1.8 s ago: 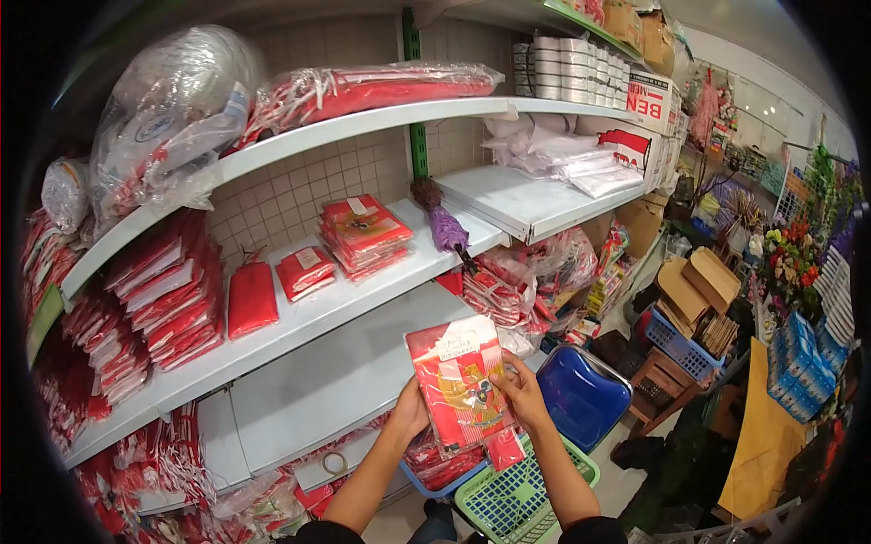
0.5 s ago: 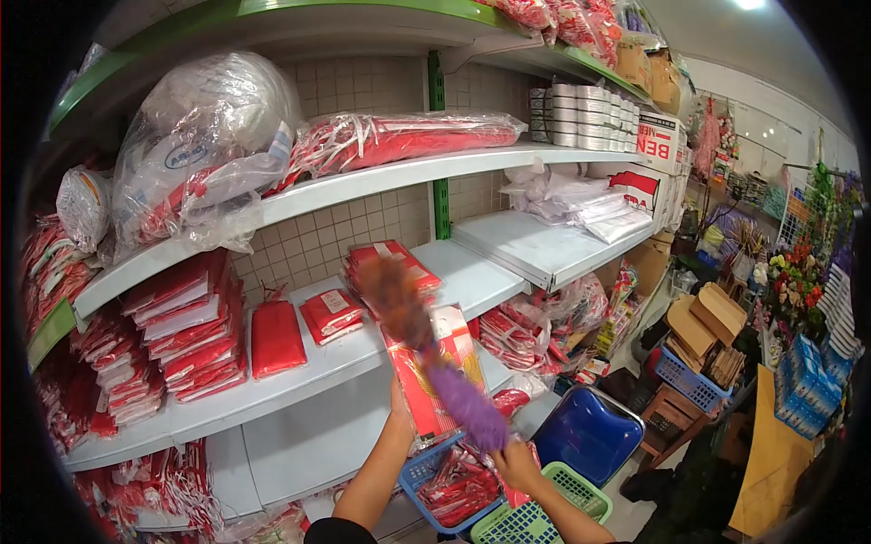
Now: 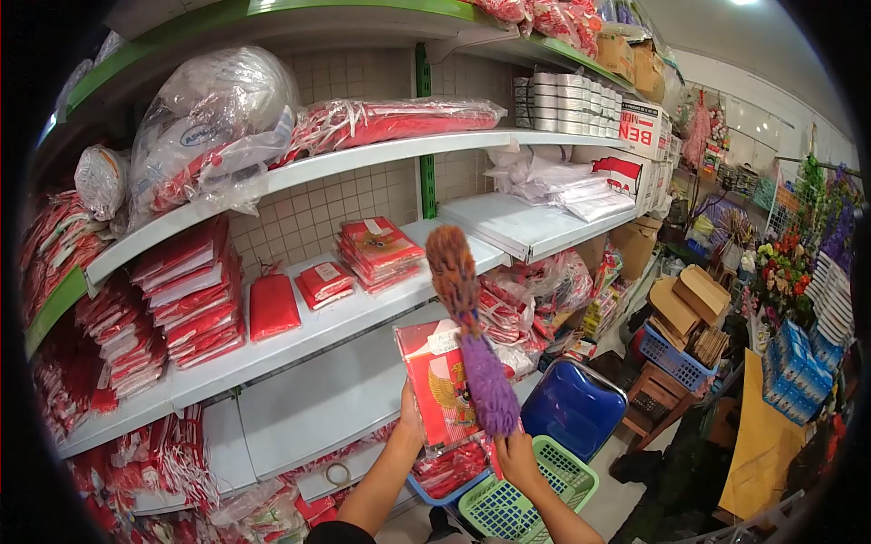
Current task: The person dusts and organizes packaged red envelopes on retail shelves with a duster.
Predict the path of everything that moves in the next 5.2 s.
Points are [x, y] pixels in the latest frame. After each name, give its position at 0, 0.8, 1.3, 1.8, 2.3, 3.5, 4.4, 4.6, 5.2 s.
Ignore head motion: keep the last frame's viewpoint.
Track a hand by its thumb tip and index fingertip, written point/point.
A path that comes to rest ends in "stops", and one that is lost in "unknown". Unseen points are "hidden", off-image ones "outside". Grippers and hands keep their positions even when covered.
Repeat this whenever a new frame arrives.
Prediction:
purple and brown feather duster: [478, 354] [433, 434] [480, 377] [426, 429] [480, 398] [523, 344] [467, 390] [440, 425] [484, 389]
red packet with golden eagle emblem: [438, 381] [443, 359] [453, 381] [449, 373] [441, 383] [497, 402] [463, 416] [468, 398] [449, 394]
left hand: [409, 365]/[441, 359] [396, 360]/[422, 344] [418, 365]/[454, 360] [391, 375]/[422, 361] [408, 370]/[443, 360] [451, 376]/[458, 367] [414, 386]/[444, 378] [405, 388]/[429, 387] [400, 367]/[424, 353]
right hand: [492, 440]/[497, 432] [497, 484]/[502, 466] [507, 466]/[514, 445] [493, 489]/[497, 466] [514, 473]/[516, 466] [516, 433]/[523, 419] [507, 469]/[517, 443] [504, 480]/[512, 451] [515, 467]/[520, 451]

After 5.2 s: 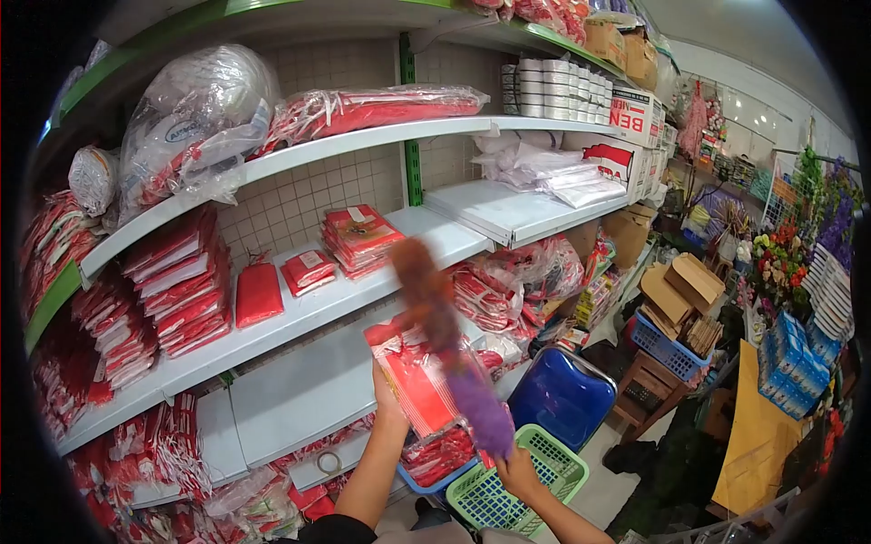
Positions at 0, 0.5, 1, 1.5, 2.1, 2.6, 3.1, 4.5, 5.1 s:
purple and brown feather duster: [460, 374] [408, 334] [433, 217] [410, 211] stops
red packet with golden eagle emblem: [422, 378] [391, 350] [375, 303] [387, 256] [367, 227] stops
red packet with AGUS lettering: hidden hidden hidden hidden hidden hidden hidden [443, 435] [443, 402]
left hand: [376, 351]/[398, 337] [347, 323]/[375, 312] [329, 272]/[363, 261] [342, 220]/[385, 227] [356, 241]/[336, 225] [359, 246]/[342, 230] [376, 280]/[377, 256] [437, 433]/[430, 425] [426, 401]/[420, 398]
right hand: [493, 455]/[498, 439] [464, 406]/[469, 379] [456, 246]/[464, 235] [381, 247]/[387, 222] [378, 212]/[377, 211] [374, 210]/[377, 208] [413, 250]/[415, 238] [451, 444]/[457, 434] [456, 411]/[468, 398]

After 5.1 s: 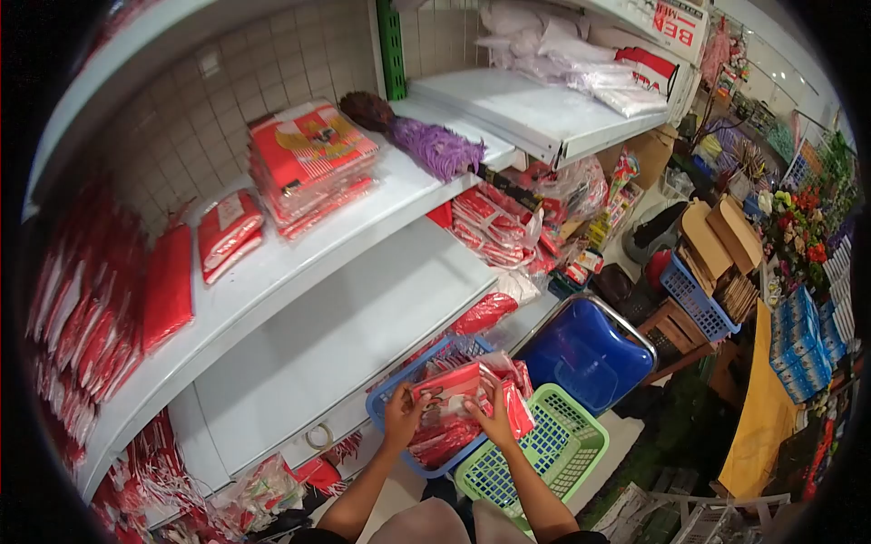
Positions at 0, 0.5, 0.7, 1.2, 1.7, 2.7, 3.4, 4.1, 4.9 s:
purple and brown feather duster: [430, 144] [430, 144] [430, 144] [415, 138] [460, 225] [385, 468] [386, 471] [395, 435] [430, 424]
red packet with AGUS lettering: [450, 393] [455, 420] [433, 428] [327, 375] [308, 358] [373, 451] [285, 510] [277, 475] [399, 534]
left hand: [428, 397]/[419, 392] [406, 405]/[435, 398] [374, 410]/[402, 405] [265, 361]/[290, 349] [248, 349]/[271, 332] [282, 457]/[304, 441] [235, 484]/[256, 483] [230, 451]/[239, 456] [309, 500]/[363, 486]
right hand: [469, 404]/[484, 381] [495, 419]/[489, 400] [507, 406]/[514, 375] [467, 172]/[466, 136] [494, 362]/[503, 368] [476, 539]/[489, 531] outside [452, 528]/[464, 524] outside/[441, 513]

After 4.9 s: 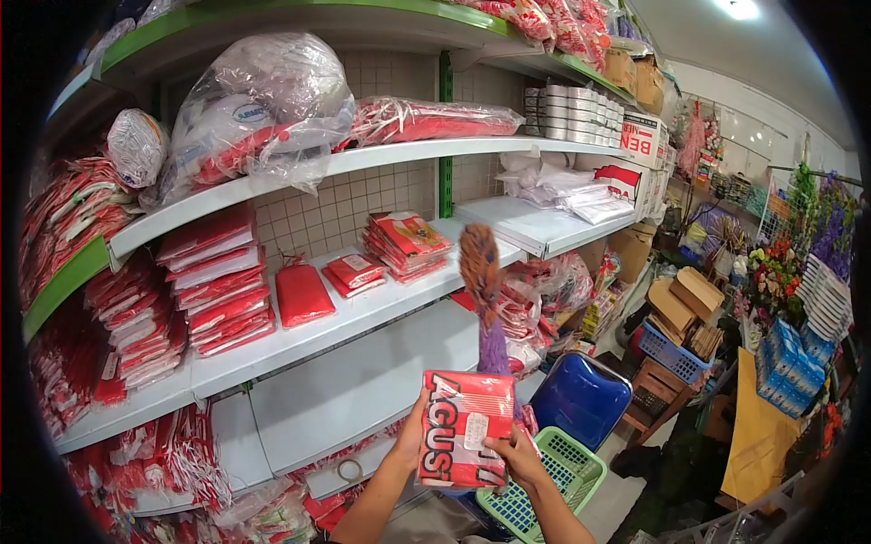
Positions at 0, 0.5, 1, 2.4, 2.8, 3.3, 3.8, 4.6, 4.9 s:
purple and brown feather duster: [491, 340] [404, 380] [408, 421] [488, 280] [483, 246] stops
red packet with AGUS lettering: [467, 428] [455, 428] [433, 420] [407, 367] [406, 322] [444, 265] [406, 231] stops
left hand: [422, 390]/[449, 392] [404, 419]/[432, 417] [384, 413]/[414, 407] [369, 348]/[393, 338] [374, 294]/[399, 286] [402, 237]/[412, 236] [427, 263]/[401, 231] [421, 266]/[406, 239] [427, 265]/[407, 229]
right hand: [490, 438]/[490, 422] [440, 472]/[455, 466] [476, 478]/[487, 478] [509, 345]/[521, 329] [493, 268]/[502, 248] [462, 267]/[458, 242] [425, 219]/[427, 213] [420, 230]/[423, 218] [436, 228]/[440, 221]

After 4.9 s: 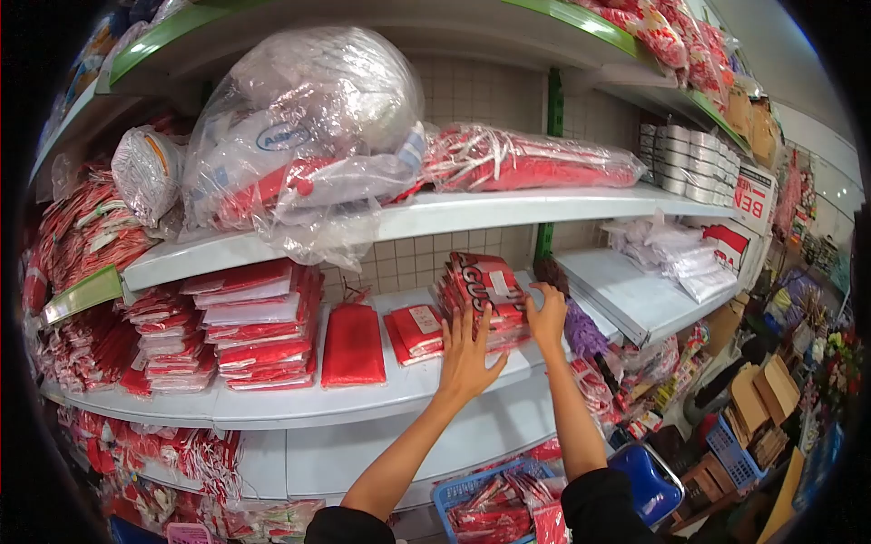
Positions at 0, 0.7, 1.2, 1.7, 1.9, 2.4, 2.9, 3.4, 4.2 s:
red packet with eagle emblem and white label: hidden hidden hidden hidden hidden [507, 507] [510, 506] [510, 508] [508, 486]
left hand: [506, 352]/[489, 305] [507, 508]/[513, 480] [498, 535]/[496, 511] [499, 506]/[492, 498] [499, 507]/[493, 500] [503, 520]/[500, 515] [506, 500]/[504, 485] [497, 505]/[503, 496] [472, 467]/[501, 464]
right hand: [526, 299]/[532, 290] [528, 523]/[536, 513] outside/[515, 532] [506, 530]/[520, 509] [505, 530]/[520, 509] [514, 508]/[539, 506] [511, 514]/[533, 506] [513, 518]/[532, 505] [545, 489]/[545, 477]

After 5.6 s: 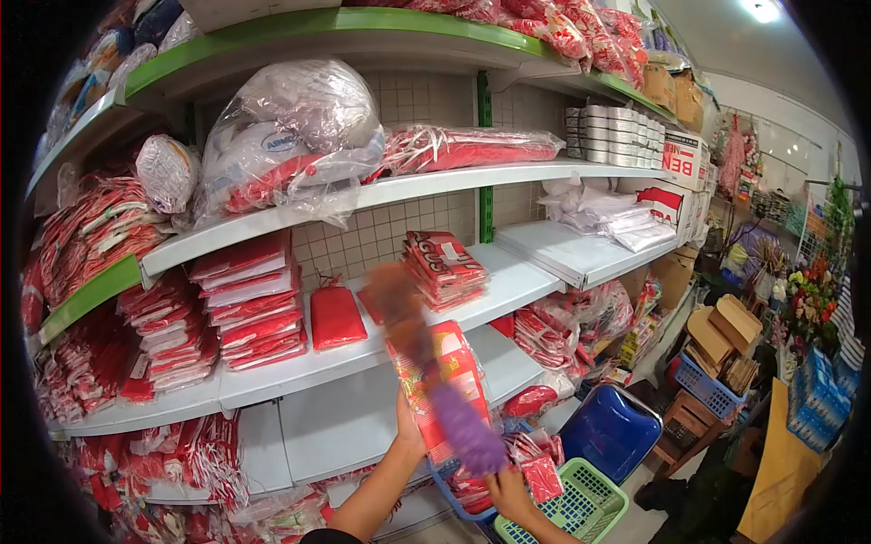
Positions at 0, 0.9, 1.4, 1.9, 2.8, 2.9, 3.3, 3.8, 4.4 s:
purple and brown feather duster: [442, 394] [459, 419] [405, 451] [468, 410] [500, 359] [464, 375] [463, 406] [408, 458] [436, 401]
red packet with eagle emblem and white label: [442, 385] [396, 414] [404, 409] [400, 423] [476, 440] [462, 457] [418, 439] [423, 418] [435, 391]
left hand: [400, 381]/[435, 369] [360, 401]/[393, 389] [360, 415]/[388, 405] [367, 408]/[398, 397] [437, 424]/[453, 422] [443, 433]/[469, 433] [389, 423]/[421, 416] [380, 412]/[412, 403] [386, 385]/[414, 376]
right hand: [489, 470]/[496, 473] [477, 513]/[485, 510] [465, 521]/[474, 517] [483, 509]/[490, 506] [497, 467]/[503, 453] [478, 479]/[486, 464] [485, 498]/[497, 489] [477, 510]/[485, 497] [485, 474]/[491, 461]

